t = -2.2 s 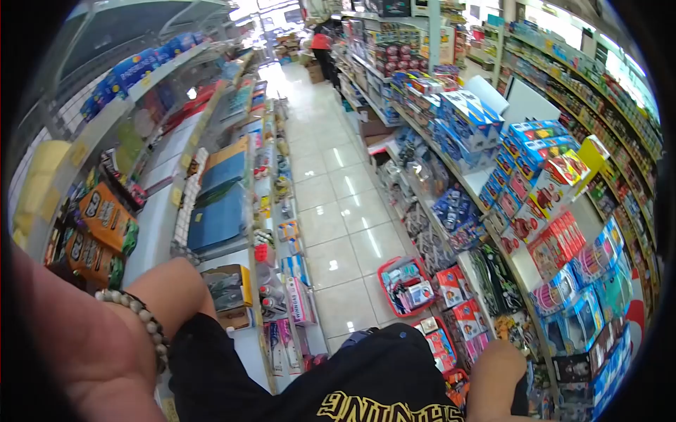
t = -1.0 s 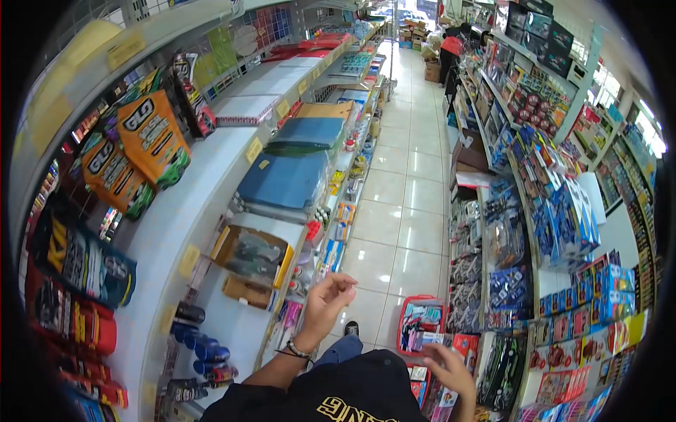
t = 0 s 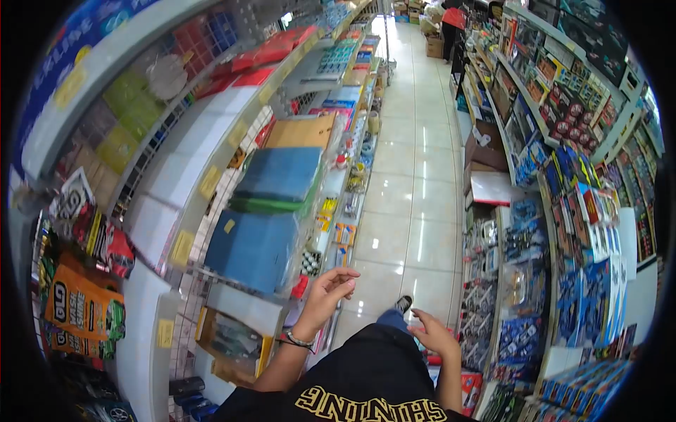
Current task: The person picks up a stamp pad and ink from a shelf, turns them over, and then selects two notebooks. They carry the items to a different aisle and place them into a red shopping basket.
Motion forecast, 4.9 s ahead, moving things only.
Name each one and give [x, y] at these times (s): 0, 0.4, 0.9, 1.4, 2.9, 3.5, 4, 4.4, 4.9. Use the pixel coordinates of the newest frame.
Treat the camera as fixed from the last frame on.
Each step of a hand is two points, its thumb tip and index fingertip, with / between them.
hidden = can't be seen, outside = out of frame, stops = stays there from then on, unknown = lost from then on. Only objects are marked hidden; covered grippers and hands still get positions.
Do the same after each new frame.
white stamp pad ink box: hidden hidden hidden hidden [358, 24] [366, 13] [385, 34] [390, 34] [392, 30]
left hand: [353, 282]/[357, 275] [362, 248]/[362, 248] [354, 298]/[349, 301] [372, 172]/[373, 175] [441, 124]/[442, 127] [421, 108]/[421, 112] [391, 38]/[383, 39] [392, 31]/[388, 34] [392, 31]/[393, 30]
right hand: [410, 330]/[416, 311] [464, 283]/[469, 270] [464, 187]/[464, 178] [448, 108]/[449, 106] [358, 25]/[360, 23] [365, 15]/[369, 13] [382, 30]/[383, 29] [384, 31]/[387, 34] [392, 29]/[384, 28]

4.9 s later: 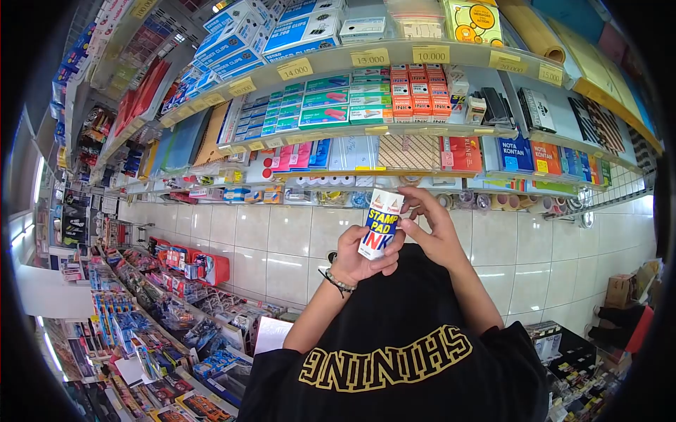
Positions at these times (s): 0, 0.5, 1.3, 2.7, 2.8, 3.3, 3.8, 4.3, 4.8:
white stamp pad ink box: [380, 224] [388, 236] [379, 242] [386, 241] stops
left hand: [365, 223]/[399, 225] [381, 243]/[398, 235] [363, 242]/[362, 225] [398, 255]/[373, 217] [399, 256]/[374, 218] [400, 256]/[375, 218] [402, 256]/[376, 217] [401, 258]/[369, 216] [393, 256]/[364, 217]
right hand: [403, 221]/[404, 191] [406, 241]/[403, 209] [401, 256]/[400, 231] [412, 222]/[402, 207] [412, 223]/[402, 207] [412, 223]/[403, 207] [413, 223]/[405, 208] [417, 218]/[403, 209] [419, 219]/[409, 207]

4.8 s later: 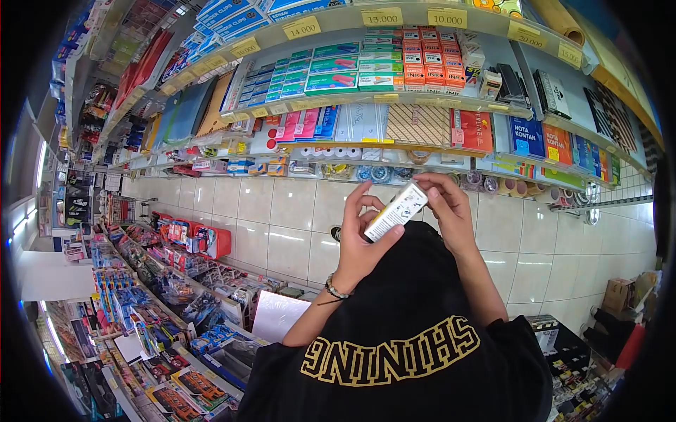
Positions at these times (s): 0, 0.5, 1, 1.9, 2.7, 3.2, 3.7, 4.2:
white stamp pad ink box: [395, 212] [385, 220] [362, 219] [325, 234] [338, 228] [345, 224] [353, 221] [352, 217]
white stamp pad ink box: [473, 52] [473, 52] [473, 52] [471, 47] [479, 58] [501, 95] [453, 177] [425, 200]
left hand: [400, 227]/[371, 184] [368, 215]/[396, 218] [349, 216]/[372, 212] [315, 234]/[334, 223] [328, 227]/[346, 219] [338, 223]/[354, 219] [345, 219]/[361, 213] [343, 216]/[360, 209]
right hand: [430, 189]/[419, 177] [407, 203]/[403, 187] [435, 164]/[438, 149] [462, 56]/[490, 36] [485, 56]/[499, 43] [530, 92]/[534, 72] [475, 146]/[450, 132] [444, 167]/[419, 159]

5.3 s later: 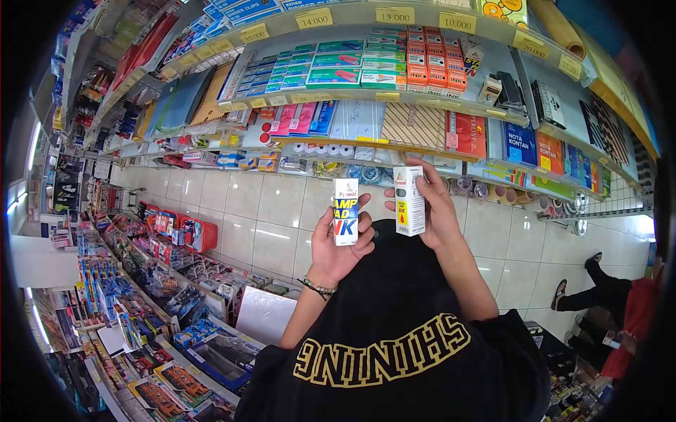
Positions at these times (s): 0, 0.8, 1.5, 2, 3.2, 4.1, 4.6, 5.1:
white stamp pad ink box: [345, 212] [335, 219] [339, 216] [348, 216] [361, 216] [358, 218] [355, 215] [346, 222]
white stamp pad ink box: [409, 200] [395, 206] [380, 207] [397, 209] [386, 212] [376, 220] [375, 224] [371, 224]
left hand: [329, 207]/[369, 197] [320, 217]/[357, 201] [325, 208]/[358, 207] [330, 204]/[370, 200] [353, 215]/[365, 204] [372, 236]/[371, 215] [376, 237]/[376, 222] [376, 236]/[373, 214]
right hand: [422, 175]/[409, 159] [408, 188]/[393, 166] [384, 193]/[378, 168] [401, 183]/[387, 178] [390, 188]/[376, 189] [363, 204]/[359, 187] [361, 204]/[358, 189] [382, 212]/[376, 218]

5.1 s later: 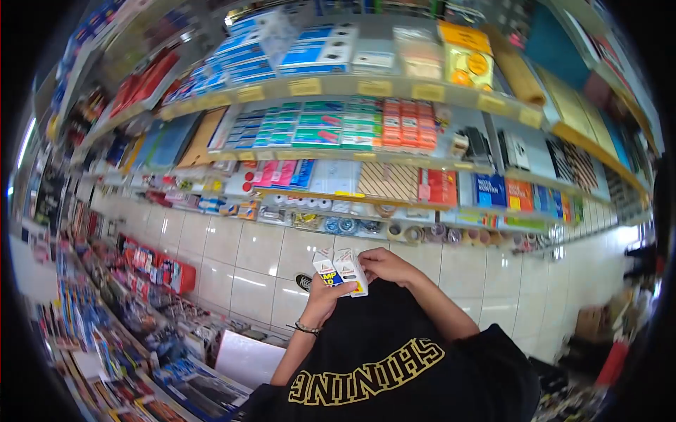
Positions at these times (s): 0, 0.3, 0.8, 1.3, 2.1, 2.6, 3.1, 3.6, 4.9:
white stamp pad ink box: [327, 272] [349, 276] [350, 279] [346, 278] [349, 278] [349, 278] [346, 274] [345, 270] [337, 260]
white stamp pad ink box: [350, 273] [369, 279] [369, 281] [368, 280] [368, 280] [367, 281] [364, 277] [363, 274] [351, 268]
left hand: [355, 284]/[351, 264] [373, 296]/[370, 271] [372, 298]/[366, 274] [370, 297]/[362, 275] [372, 296]/[365, 277] [372, 296]/[367, 277] [370, 292]/[364, 276] [370, 291]/[363, 271] [345, 268]/[354, 257]
right hand: [359, 263]/[354, 268] [366, 261]/[367, 275] [361, 261]/[362, 276] [360, 259]/[366, 274] [360, 261]/[366, 278] [364, 261]/[376, 276] [361, 258]/[371, 273] [364, 260]/[369, 276] [340, 252]/[345, 251]

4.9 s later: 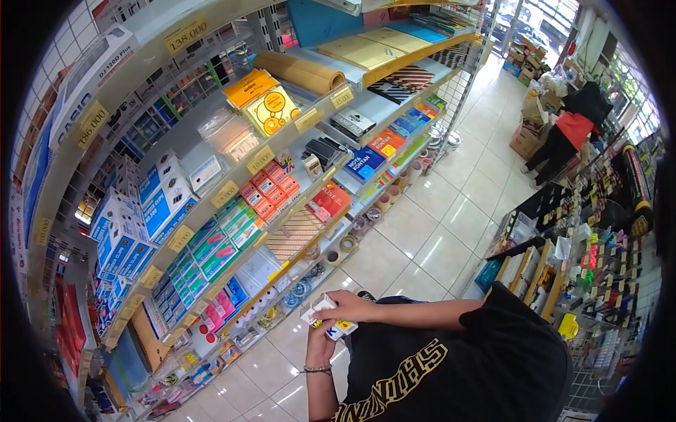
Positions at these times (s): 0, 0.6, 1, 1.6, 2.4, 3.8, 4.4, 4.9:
white stamp pad ink box: [321, 322] [346, 292] [382, 265] [397, 274] [403, 262] [416, 245] stops
white stamp pad ink box: [335, 315] [354, 283] [385, 256] [397, 265] [404, 253] [418, 236] stops
red and cream striped notebook: [410, 78] [410, 78] [414, 77] [406, 81] [426, 95] [443, 150] [430, 173] [426, 160]
left hand: [332, 321]/[329, 307] [350, 285]/[349, 276] [381, 257]/[378, 253] [396, 266]/[389, 264] [404, 252]/[396, 250] [418, 233]/[408, 233] stops
right hand: [316, 316]/[319, 311] [417, 148]/[413, 148] [424, 80]/[428, 75] [419, 79]/[431, 76] [449, 105]/[442, 98] [444, 150]/[445, 158] [446, 156]/[430, 156] [459, 133]/[431, 139]

